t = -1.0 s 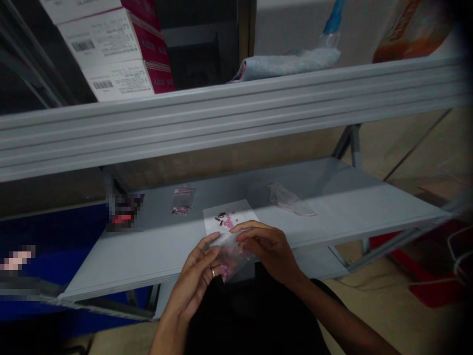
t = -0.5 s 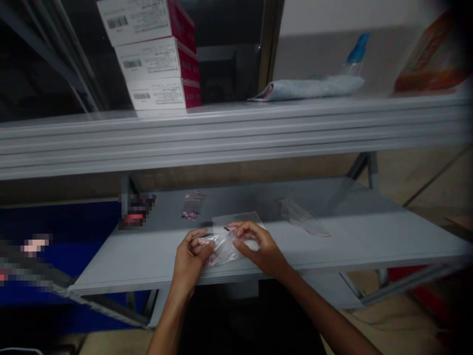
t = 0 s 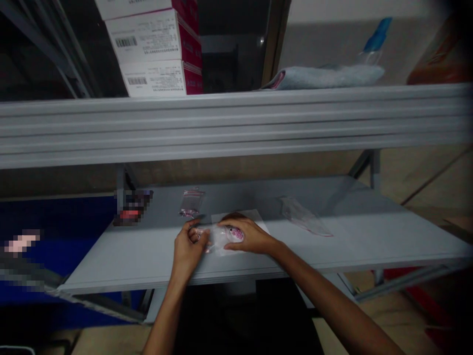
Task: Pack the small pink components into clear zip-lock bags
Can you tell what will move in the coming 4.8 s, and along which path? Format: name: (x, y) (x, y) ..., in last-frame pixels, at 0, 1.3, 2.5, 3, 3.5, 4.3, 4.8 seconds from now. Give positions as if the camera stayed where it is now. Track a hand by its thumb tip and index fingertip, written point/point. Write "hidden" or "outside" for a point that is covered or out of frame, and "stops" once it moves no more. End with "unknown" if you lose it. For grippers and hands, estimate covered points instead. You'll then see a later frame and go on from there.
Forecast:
clear zip-lock bag: (215, 238) (219, 229) (220, 227) (222, 224) (221, 225) (256, 192) (307, 206)
clear zip-lock bag: (192, 203) (192, 203) (192, 203) (192, 203) (192, 203) (194, 199) (198, 215)
left hand: (210, 231)/(202, 221) (207, 230)/(200, 217) (211, 233)/(206, 219) (208, 231)/(203, 222) (207, 231)/(203, 222) (204, 225)/(203, 209) (190, 229)/(191, 222)
right hand: (225, 251)/(217, 226) (227, 241)/(224, 219) (228, 241)/(224, 218) (227, 241)/(224, 218) (227, 240)/(225, 217) (256, 210)/(259, 193) (304, 216)/(312, 202)

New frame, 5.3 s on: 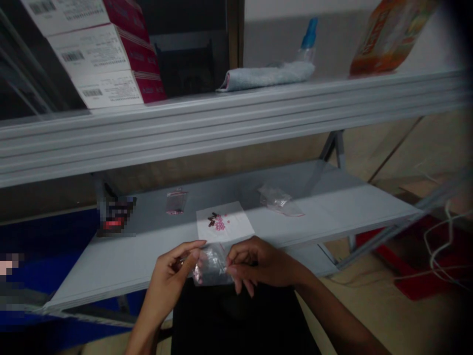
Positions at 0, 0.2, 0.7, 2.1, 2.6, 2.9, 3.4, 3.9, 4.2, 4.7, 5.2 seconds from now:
clear zip-lock bag: (211, 265) (213, 273) (217, 265) (224, 265) (220, 258) (231, 243) (208, 228) (201, 227) (197, 227) (198, 225) (200, 217)
left hand: (202, 253)/(206, 246) (204, 260)/(212, 253) (215, 270)/(214, 284) (229, 271)/(238, 273) (211, 265)/(212, 279) (202, 239)/(206, 230) (202, 236)/(195, 226) (200, 231)/(193, 224) (197, 230)/(192, 224) (195, 231)/(189, 222) (194, 227)/(192, 220)
right hand: (228, 273)/(231, 280) (229, 289)/(232, 298) (219, 271)/(230, 277) (223, 259)/(230, 272) (235, 259)/(229, 258) (240, 243)/(232, 257) (219, 234)/(214, 230) (216, 238)/(208, 213) (216, 235)/(208, 218) (216, 233)/(211, 215) (216, 233)/(210, 213)

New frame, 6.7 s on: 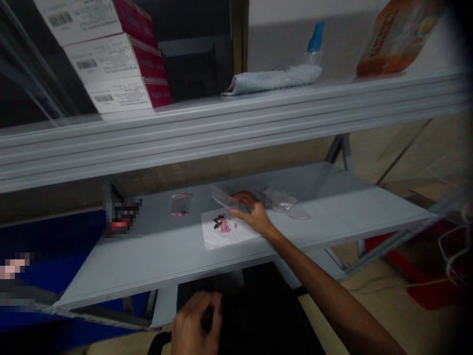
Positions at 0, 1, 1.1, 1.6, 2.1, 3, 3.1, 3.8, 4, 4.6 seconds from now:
clear zip-lock bag: (225, 197) (276, 194) (272, 196) (272, 196) hidden hidden hidden hidden hidden hidden
clear zip-lock bag: (181, 203) (173, 213) (167, 222) (225, 262) (234, 263) (230, 245) (227, 246) (215, 222) stops
left hand: (220, 307)/(224, 306) (164, 226)/(165, 225) (155, 228)/(159, 228) (215, 244)/(225, 247) (242, 271)/(243, 279) (220, 248)/(223, 244) (218, 244)/(218, 231) (212, 224)/(207, 220) (213, 222)/(208, 219) (203, 222)/(208, 223)
right hand: (233, 211)/(234, 198) (275, 206)/(277, 193) (272, 203)/(272, 189) (236, 262)/(241, 274) (232, 254)/(242, 270) (243, 247)/(237, 253) (242, 246)/(236, 257) (228, 234)/(222, 207) (226, 230)/(218, 212) (226, 233)/(221, 216)

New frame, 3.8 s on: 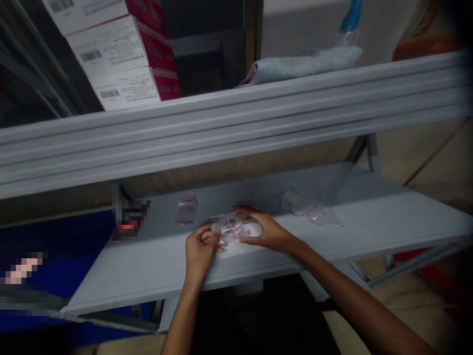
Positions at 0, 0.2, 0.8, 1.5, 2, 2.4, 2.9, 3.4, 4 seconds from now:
clear zip-lock bag: (227, 229) (227, 228) (224, 231) (227, 226) (226, 225) (226, 224) (241, 204) (292, 193) (302, 205)
left hand: (224, 231)/(218, 226) (224, 228)/(219, 224) (214, 228)/(219, 229) (218, 230)/(214, 220) (227, 237)/(215, 218) (227, 236)/(214, 216) (225, 235)/(216, 216) (222, 234)/(217, 222) (211, 235)/(214, 229)
right hand: (242, 243)/(235, 211) (239, 238)/(230, 217) (239, 241)/(233, 221) (239, 240)/(235, 219) (238, 239)/(236, 223) (238, 239)/(235, 220) (245, 221)/(246, 212) (296, 204)/(299, 192) (269, 243)/(271, 248)

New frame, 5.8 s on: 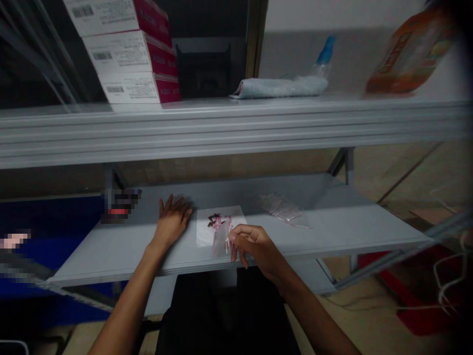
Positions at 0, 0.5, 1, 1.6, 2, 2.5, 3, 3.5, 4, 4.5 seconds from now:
clear zip-lock bag: (222, 240) (213, 255) (215, 264) (220, 259) (218, 249) (211, 225) (209, 217) stops
left hand: (191, 213)/(191, 208) (224, 260)/(222, 268) (216, 264)/(222, 283) (211, 260)/(212, 275) (197, 242)/(199, 249) (201, 226)/(196, 216) (202, 220)/(198, 210) (197, 220)/(194, 210) (200, 221)/(197, 210) (202, 222)/(199, 209)
right hand: (230, 237)/(231, 246) (217, 250)/(225, 268) (219, 259)/(223, 274) (234, 260)/(217, 257) (223, 255)/(222, 261) (222, 238)/(222, 224) (221, 228)/(218, 214) (221, 229)/(219, 217) stops

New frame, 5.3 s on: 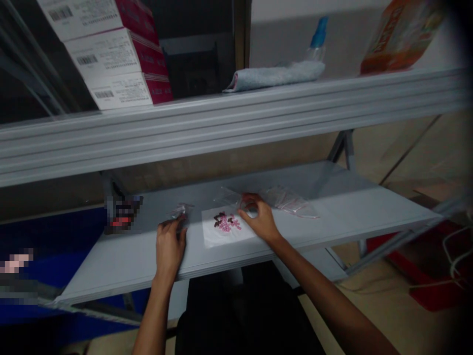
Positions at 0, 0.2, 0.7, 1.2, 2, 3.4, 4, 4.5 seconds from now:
clear zip-lock bag: (231, 197) (231, 200) (270, 193) (285, 194) hidden hidden hidden hidden
clear zip-lock bag: (180, 214) (178, 216) (168, 223) (211, 227) (228, 249) (235, 268) (230, 252) (218, 224)
left hand: (185, 229)/(186, 219) (179, 228)/(182, 222) (153, 228)/(147, 227) (208, 232)/(198, 220) (224, 254)/(219, 253) (228, 268)/(230, 283) (220, 244)/(221, 261) (206, 234)/(201, 222)
right hand: (240, 210)/(243, 199) (241, 210)/(242, 200) (275, 200)/(275, 188) (257, 214)/(253, 214) (236, 253)/(246, 259) (245, 267)/(252, 273) (233, 268)/(231, 267) (226, 229)/(223, 227)

